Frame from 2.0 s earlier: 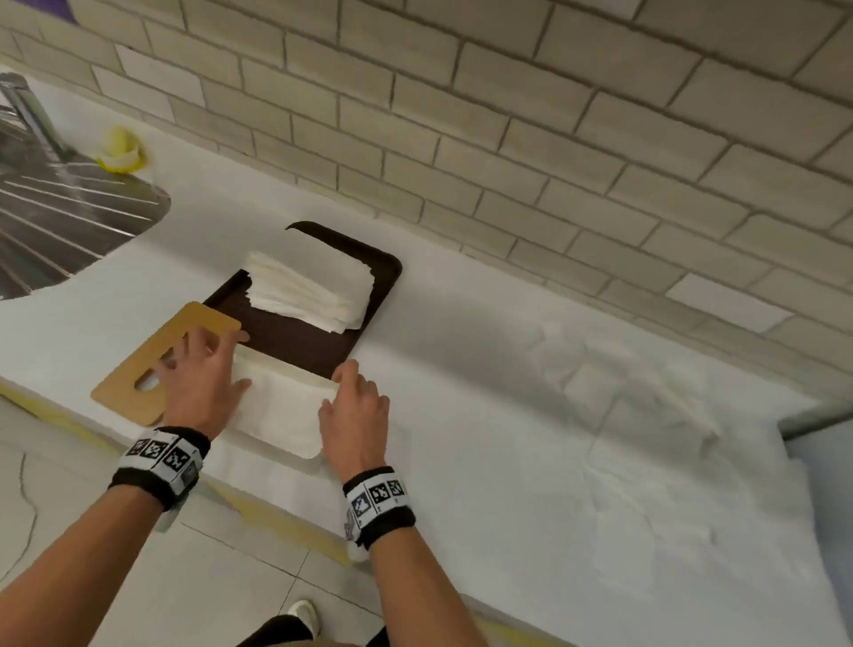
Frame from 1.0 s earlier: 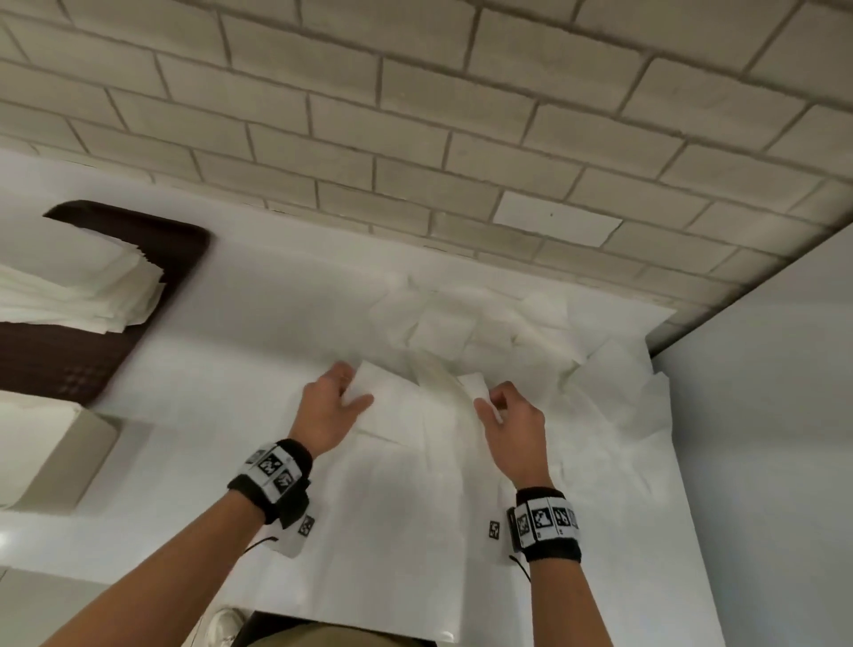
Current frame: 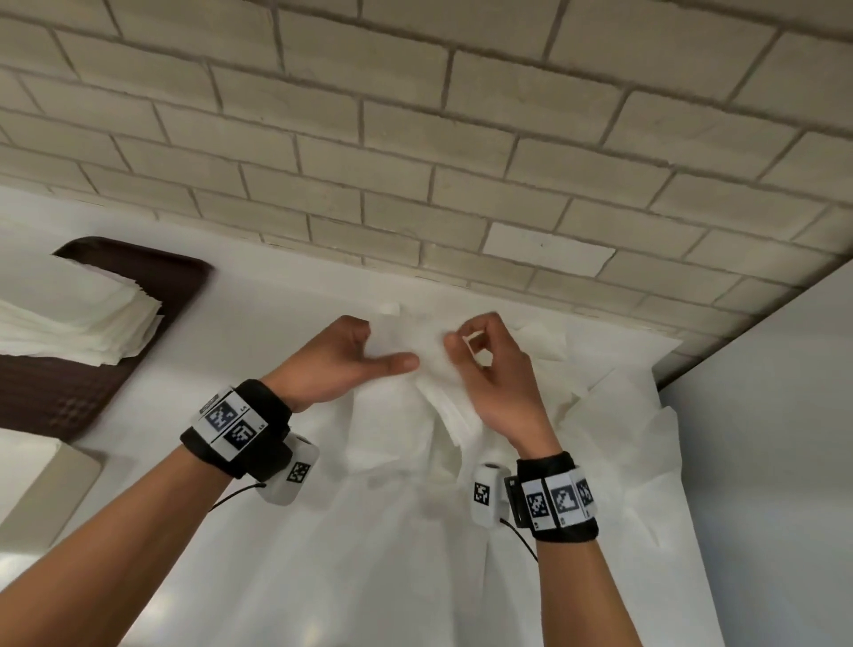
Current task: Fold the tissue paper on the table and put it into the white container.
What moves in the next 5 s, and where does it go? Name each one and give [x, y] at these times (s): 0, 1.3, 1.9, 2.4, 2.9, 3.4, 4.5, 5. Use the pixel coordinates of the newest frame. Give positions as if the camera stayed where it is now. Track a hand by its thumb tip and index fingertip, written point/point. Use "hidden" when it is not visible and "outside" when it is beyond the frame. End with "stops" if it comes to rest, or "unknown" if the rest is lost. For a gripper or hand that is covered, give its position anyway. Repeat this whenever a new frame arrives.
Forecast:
white tissue: [450, 394] [257, 420] hidden hidden outside outside outside outside
white tissue: [389, 400] [343, 401] outside outside outside outside outside outside
left hand: [415, 362]/[417, 358] [341, 337]/[351, 361] outside/[9, 410] outside outside outside outside outside
right hand: [444, 339]/[458, 341] [375, 377]/[391, 375] [128, 365]/[138, 373] outside outside outside outside outside

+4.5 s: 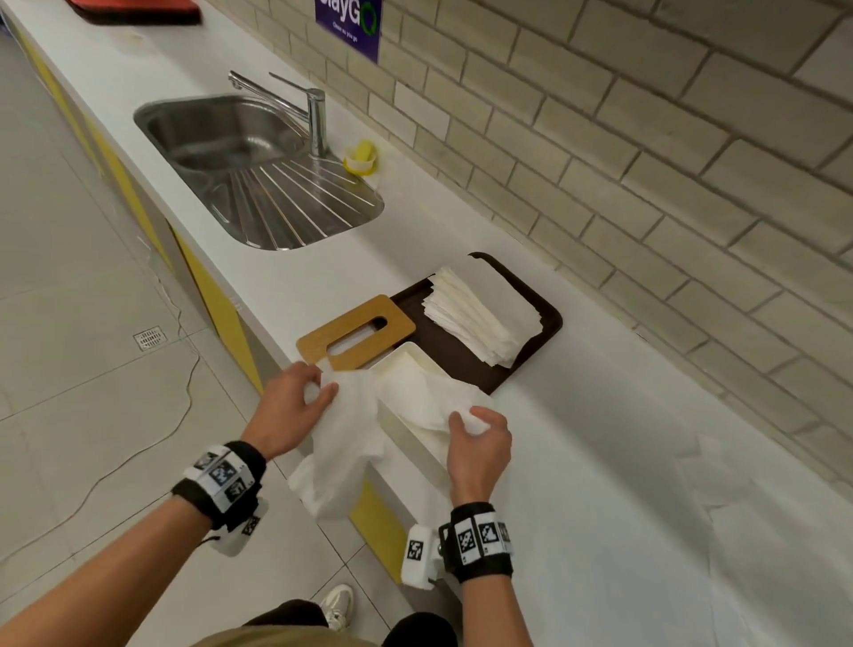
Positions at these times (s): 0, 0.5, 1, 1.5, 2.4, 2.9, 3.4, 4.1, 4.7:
white tissue: [426, 396] [420, 377] [416, 384] [408, 392] [408, 392] hidden hidden hidden hidden
white tissue: [340, 440] [372, 456] [366, 456] [361, 455] [307, 344] [365, 354] [419, 383] [431, 386] [430, 405]
white tissue: hidden hidden hidden hidden [410, 357] [427, 393] [450, 439] hidden hidden
left hand: [335, 382]/[325, 392] [367, 427]/[355, 429] [364, 424]/[352, 430] [361, 420]/[347, 431] [300, 335]/[289, 342] [365, 326]/[353, 331] [428, 343]/[422, 344] [426, 321]/[415, 338] [402, 370]/[394, 351]
right hand: [457, 414]/[472, 409] [452, 364]/[450, 345] [439, 412]/[448, 404] [384, 473]/[405, 460] [458, 404]/[465, 376] [455, 443]/[464, 423] [458, 362]/[464, 360] [451, 408]/[489, 376] [481, 402]/[488, 397]

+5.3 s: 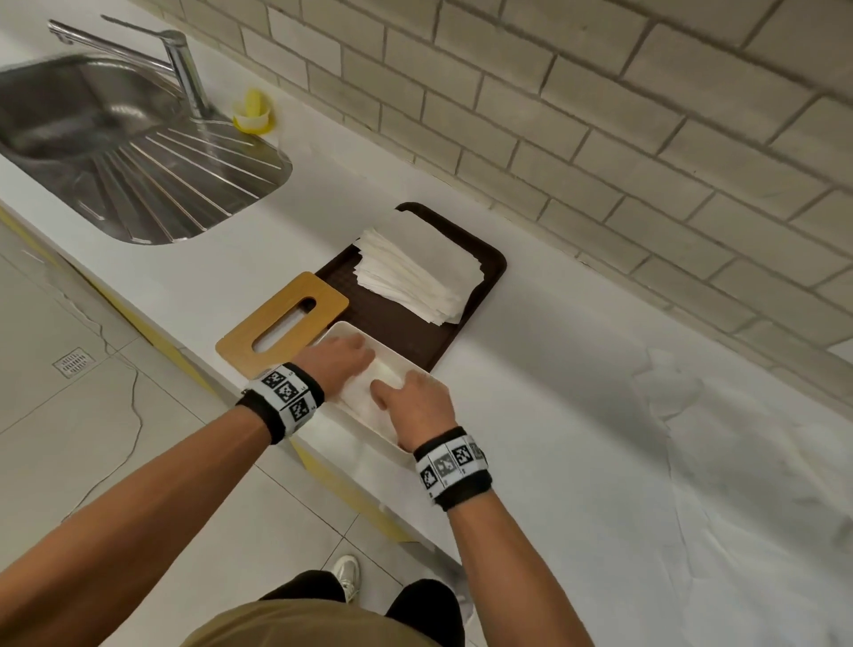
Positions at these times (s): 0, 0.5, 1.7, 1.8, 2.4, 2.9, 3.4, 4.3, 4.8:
white tissue: hidden hidden [647, 513] [647, 513] [652, 517] [690, 522] hidden hidden hidden
white tissue: hidden hidden hidden hidden hidden [722, 513] outside [780, 556] [833, 574]
white tissue: hidden hidden hidden hidden hidden hidden hidden [762, 507] [754, 491]
left hand: [335, 380]/[358, 364] [521, 440]/[519, 427] [597, 481]/[587, 480] [602, 478]/[594, 472] [639, 437]/[633, 442] [582, 485]/[580, 452] [633, 471]/[627, 470] [667, 509]/[663, 467] [649, 487]/[645, 445]
right hand: [388, 407]/[388, 397] [580, 472]/[586, 473] [700, 560]/[702, 555] [700, 548]/[703, 538] [660, 520]/[655, 510] [706, 537]/[712, 532] [658, 499]/[667, 468] [687, 550]/[689, 564] [767, 483]/[774, 502]

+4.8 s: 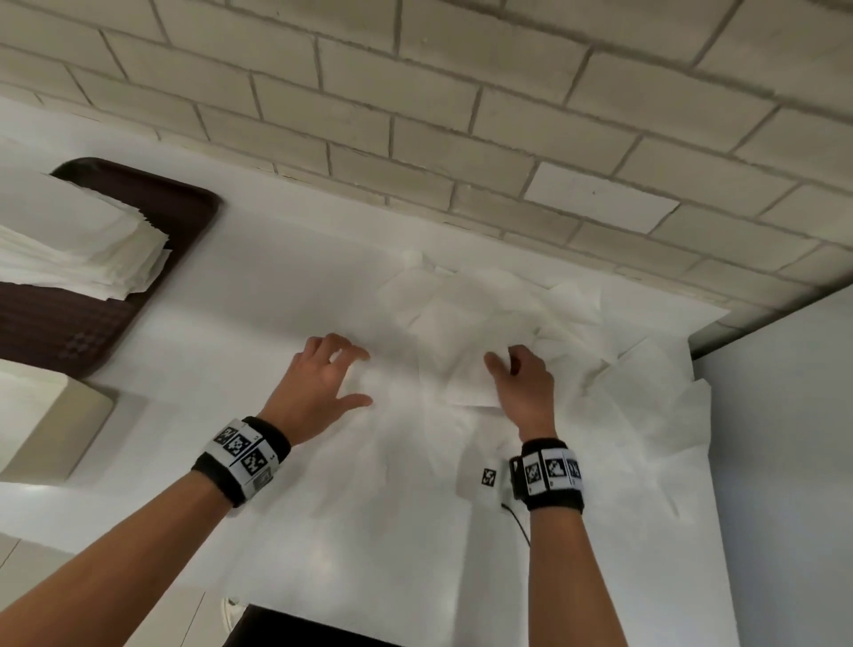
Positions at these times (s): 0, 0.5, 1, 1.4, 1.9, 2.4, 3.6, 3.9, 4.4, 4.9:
white tissue: [482, 367] [418, 383] [335, 436] [347, 442] hidden hidden hidden hidden hidden hidden
white tissue: hidden hidden hidden [480, 417] [399, 422] [381, 438] [290, 454] [171, 401] outside outside
left hand: [371, 403]/[364, 358] [409, 358]/[403, 349] [319, 422]/[293, 380] [367, 404]/[363, 377] [357, 357]/[348, 348] [356, 417]/[350, 407] [294, 411]/[280, 397] [126, 368]/[178, 360] outside outside
right hand: [492, 355]/[500, 371] [449, 402]/[454, 397] [416, 425]/[413, 407] [499, 408]/[503, 393] [402, 402]/[404, 402] [383, 422]/[397, 393] [311, 445]/[321, 434] [185, 425]/[219, 388] outside [8, 421]/outside

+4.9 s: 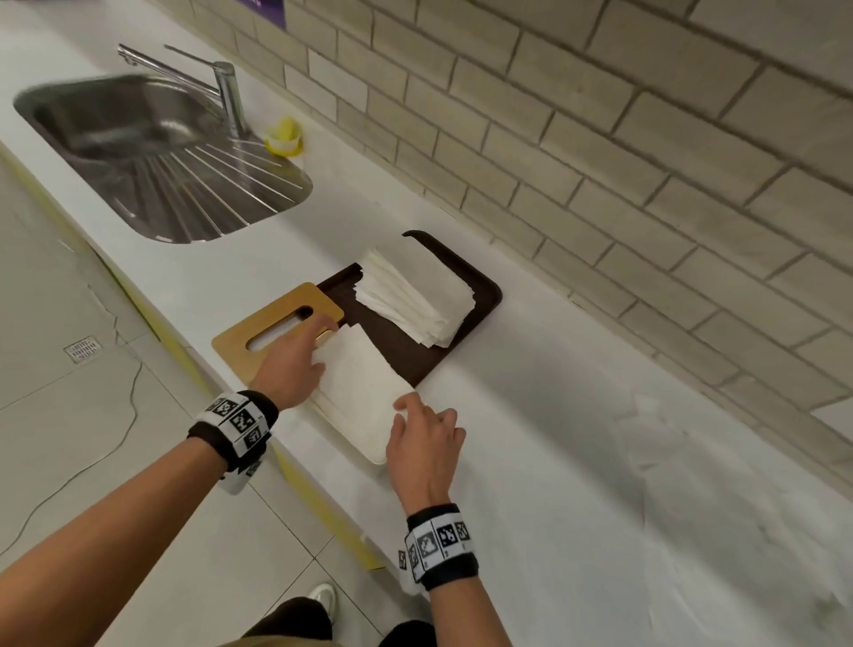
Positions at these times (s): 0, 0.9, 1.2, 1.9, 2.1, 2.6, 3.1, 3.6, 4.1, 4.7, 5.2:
white tissue: hidden hidden hidden outside [838, 618] [852, 622] outside outside outside [696, 600] [731, 593]
white tissue: hidden hidden [687, 483] [710, 538] [675, 563] [719, 556] [719, 556] [719, 556] [719, 556] [635, 548] [731, 512]
white tissue: hidden hidden hidden hidden hidden hidden hidden hidden hidden [581, 523] [604, 545]
left hand: [318, 364]/[331, 328] [486, 437]/[491, 436] [554, 506]/[563, 510] [598, 517]/[590, 475] [584, 542]/[570, 496] [579, 530]/[557, 489] [579, 522]/[556, 504] [569, 542]/[591, 531] [585, 567]/[571, 540] [525, 514]/[511, 505] [600, 552]/[586, 502]
right hand: [393, 426]/[391, 410] [635, 462]/[643, 452] [655, 506]/[665, 481] [678, 522]/[693, 514] [650, 535]/[660, 526] [636, 516]/[625, 539] [592, 559]/[602, 569] [609, 595]/[608, 584] [636, 594]/[638, 601] [644, 513]/[653, 513] [735, 492]/[745, 488]

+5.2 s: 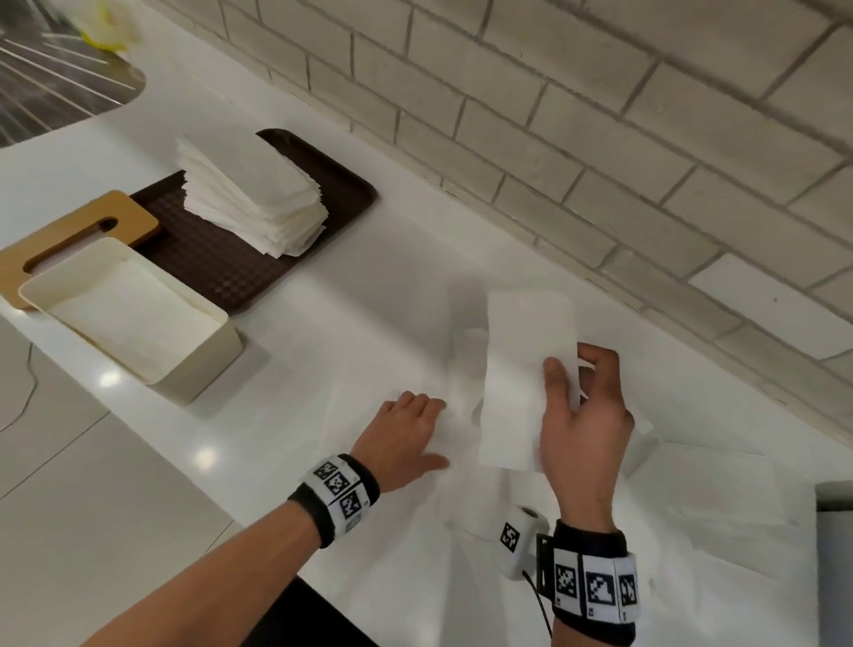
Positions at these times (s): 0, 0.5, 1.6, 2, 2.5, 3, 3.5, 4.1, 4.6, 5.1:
white tissue: [528, 379] [435, 419] [378, 449] [376, 469] [376, 469] [376, 469] hidden hidden hidden hidden
white tissue: [460, 447] [371, 314] [489, 416] [470, 421] [488, 448] [453, 445] [375, 470] hidden hidden hidden
white tissue: hidden hidden hidden hidden [504, 387] [414, 321] [388, 384] [376, 470] [380, 509] [380, 509]
white tissue: hidden hidden hidden hidden hidden hidden hidden [492, 496] [469, 492] [498, 471]
left hand: [451, 454]/[443, 405] [360, 289]/[343, 301] [365, 425]/[360, 403] [420, 463]/[425, 397] [486, 367]/[480, 357] [385, 284]/[348, 281] [379, 353]/[361, 346] [395, 399]/[391, 382] [434, 437]/[434, 414] [443, 399]/[434, 392]
right hand: [558, 362]/[571, 358] [463, 394]/[438, 420] [388, 465]/[402, 444] [490, 462]/[506, 386] [466, 505]/[480, 468] [474, 419]/[469, 415] [395, 422]/[419, 410] [381, 483]/[406, 451] [474, 499]/[485, 463] [506, 438]/[517, 459]

